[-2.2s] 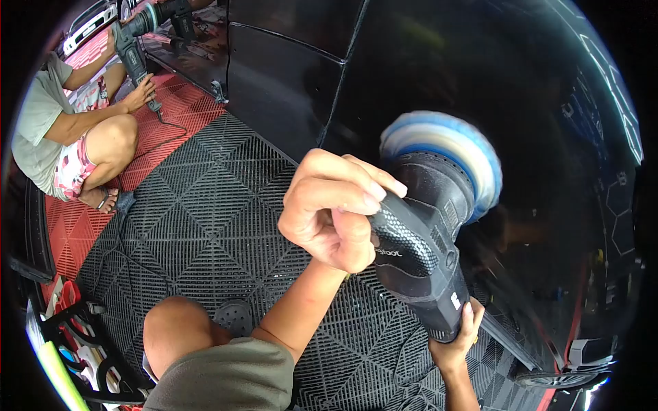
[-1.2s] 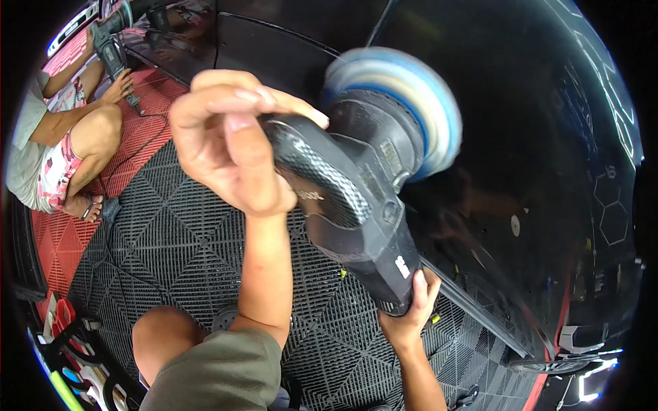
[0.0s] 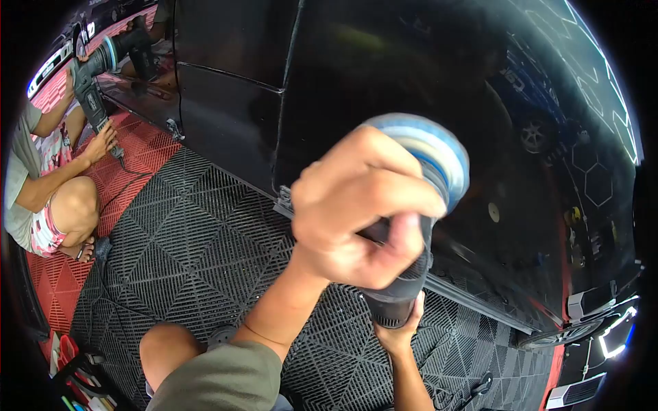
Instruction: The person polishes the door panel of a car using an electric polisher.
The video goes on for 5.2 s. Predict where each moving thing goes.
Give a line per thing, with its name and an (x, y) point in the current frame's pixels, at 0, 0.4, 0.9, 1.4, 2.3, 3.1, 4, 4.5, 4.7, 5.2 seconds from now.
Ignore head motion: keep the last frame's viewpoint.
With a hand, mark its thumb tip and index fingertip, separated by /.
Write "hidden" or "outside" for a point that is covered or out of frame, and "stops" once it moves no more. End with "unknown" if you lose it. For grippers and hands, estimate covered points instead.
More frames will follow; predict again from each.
black electric polisher with blue and white pad: (409, 216) (447, 240) (476, 253) (504, 268) (531, 294) (546, 305) (570, 318) (570, 318) (575, 314) (572, 297)
left hand: (423, 198)/(429, 193) (502, 261)/(515, 258) (530, 290)/(546, 288) (554, 316)/(565, 311) (569, 329)/(576, 332) (575, 334)/(580, 338) (591, 347)/(593, 343) (588, 348)/(594, 346) (593, 343)/(598, 342) (598, 334)/(604, 332)
right hand: (378, 309)/(418, 288) (398, 324)/(441, 305) (412, 326)/(450, 308) (431, 330)/(464, 314) (459, 338)/(489, 320) (478, 342)/(498, 330) (511, 341)/(526, 337) (505, 342)/(521, 335) (510, 343)/(529, 337) (497, 340)/(521, 326)

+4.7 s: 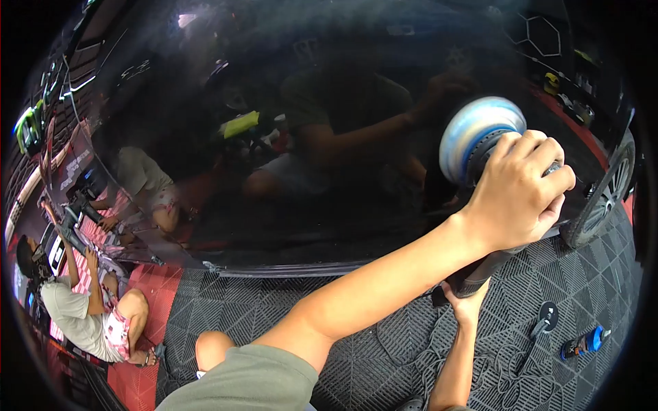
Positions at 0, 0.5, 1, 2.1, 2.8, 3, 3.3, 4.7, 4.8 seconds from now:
black electric polisher with blue and white pad: (493, 185) (413, 182) (321, 194) (210, 217) (191, 221) (172, 227) (163, 223) (129, 229) (128, 226)
left hand: (558, 195)/(564, 184) (468, 189)/(463, 174) (309, 206)/(284, 194) (165, 247)/(152, 229) (136, 243)/(131, 234) (127, 241)/(124, 232) (120, 236)/(115, 225) (97, 232)/(96, 212) (96, 228)/(95, 209)
right hand: (446, 281)/(477, 258) (400, 289)/(435, 257) (338, 292)/(370, 263) (258, 300)/(264, 265) (239, 299)/(253, 274) (220, 292)/(224, 269) (207, 291)/(214, 262) (182, 285)/(170, 251) (182, 283)/(171, 248)

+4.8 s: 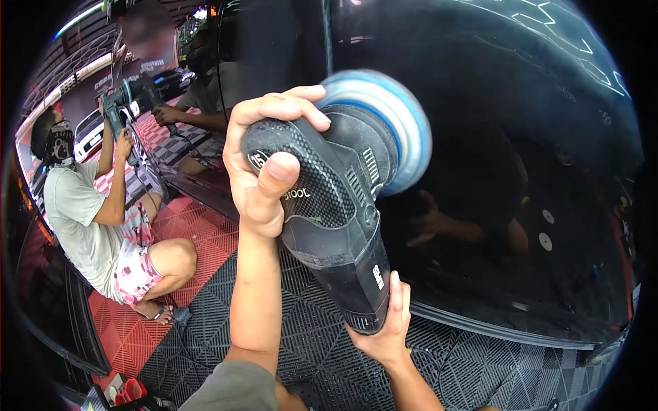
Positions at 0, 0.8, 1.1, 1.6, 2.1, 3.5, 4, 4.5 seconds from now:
black electric polisher with blue and white pad: (341, 195) (454, 209) (507, 214) (556, 242) (567, 251) (600, 260) (609, 272) (614, 276)
left hand: (290, 168)/(291, 101) (507, 232)/(480, 125) (598, 229)/(554, 134) (631, 219)/(579, 167) (636, 226)/(606, 182) unknown
right hand: (352, 314)/(395, 269) (424, 338)/(473, 285) (463, 346)/(515, 293) (501, 349)/(549, 303) (504, 355)/(551, 311) (531, 361)/(577, 317) (543, 363)/(588, 323) (550, 362)/(592, 325)

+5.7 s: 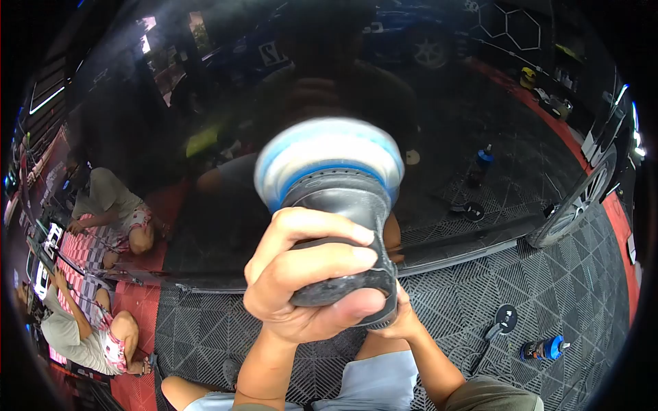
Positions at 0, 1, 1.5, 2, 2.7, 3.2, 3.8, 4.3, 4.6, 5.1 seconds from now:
black electric polisher with blue and white pad: (337, 231) (424, 203) (452, 189) (454, 175) (426, 176) (394, 161) (335, 182) (297, 190) (288, 192) (219, 209)
left hand: (390, 316)/(353, 248) (518, 255)/(505, 223) (561, 236)/(552, 198) (596, 215)/(577, 160) (569, 221)/(549, 172) (552, 164)/(505, 85) (453, 252)/(363, 72) (235, 252)/(226, 94) unknown
right hand: (363, 320)/(389, 279) (394, 317)/(403, 293) (404, 312)/(415, 292) (401, 310)/(423, 272) (383, 316)/(397, 282) (377, 321)/(403, 271) (357, 327)/(394, 264) (347, 328)/(377, 268) (332, 330)/(354, 269) (310, 333)/(323, 271)

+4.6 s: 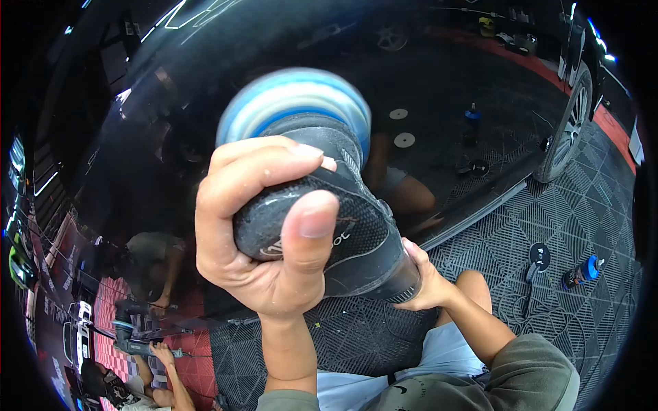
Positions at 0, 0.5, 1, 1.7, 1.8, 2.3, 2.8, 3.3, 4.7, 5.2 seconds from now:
black electric polisher with blue and white pad: (324, 195) (287, 217) (246, 240) (216, 254) (226, 240) (190, 255) (151, 286) (139, 302) (126, 314) (127, 317)
right hand: (393, 302)/(399, 238) (376, 311)/(374, 249) (353, 315)/(343, 261) (330, 323)/(318, 270) (334, 322)/(332, 261) (307, 324)/(301, 271) (258, 337)/(227, 297) (235, 343)/(200, 311) (193, 348)/(166, 323) (188, 350)/(163, 325)

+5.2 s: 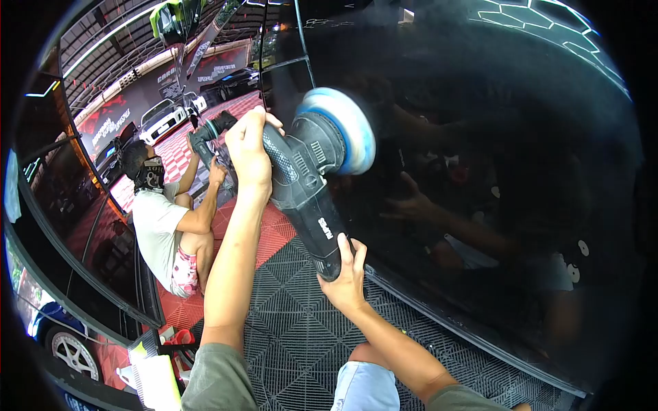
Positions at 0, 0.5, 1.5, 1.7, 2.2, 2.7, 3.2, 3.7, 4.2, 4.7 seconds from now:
black electric polisher with blue and white pad: (308, 177) (308, 179) (309, 175) (308, 169) (315, 165) (316, 167) (316, 168) (310, 184) (340, 197) (377, 213)
left hand: (258, 104)/(278, 119) (258, 103)/(275, 119) (255, 89)/(272, 111) (255, 85)/(272, 107) (259, 76)/(280, 100) (260, 73)/(281, 99) (264, 79)/(280, 105) (245, 84)/(268, 110) (268, 86)/(297, 120) (310, 100)/(340, 138)
right hand: (322, 269)/(342, 231) (319, 268)/(339, 232) (319, 279)/(339, 242) stops

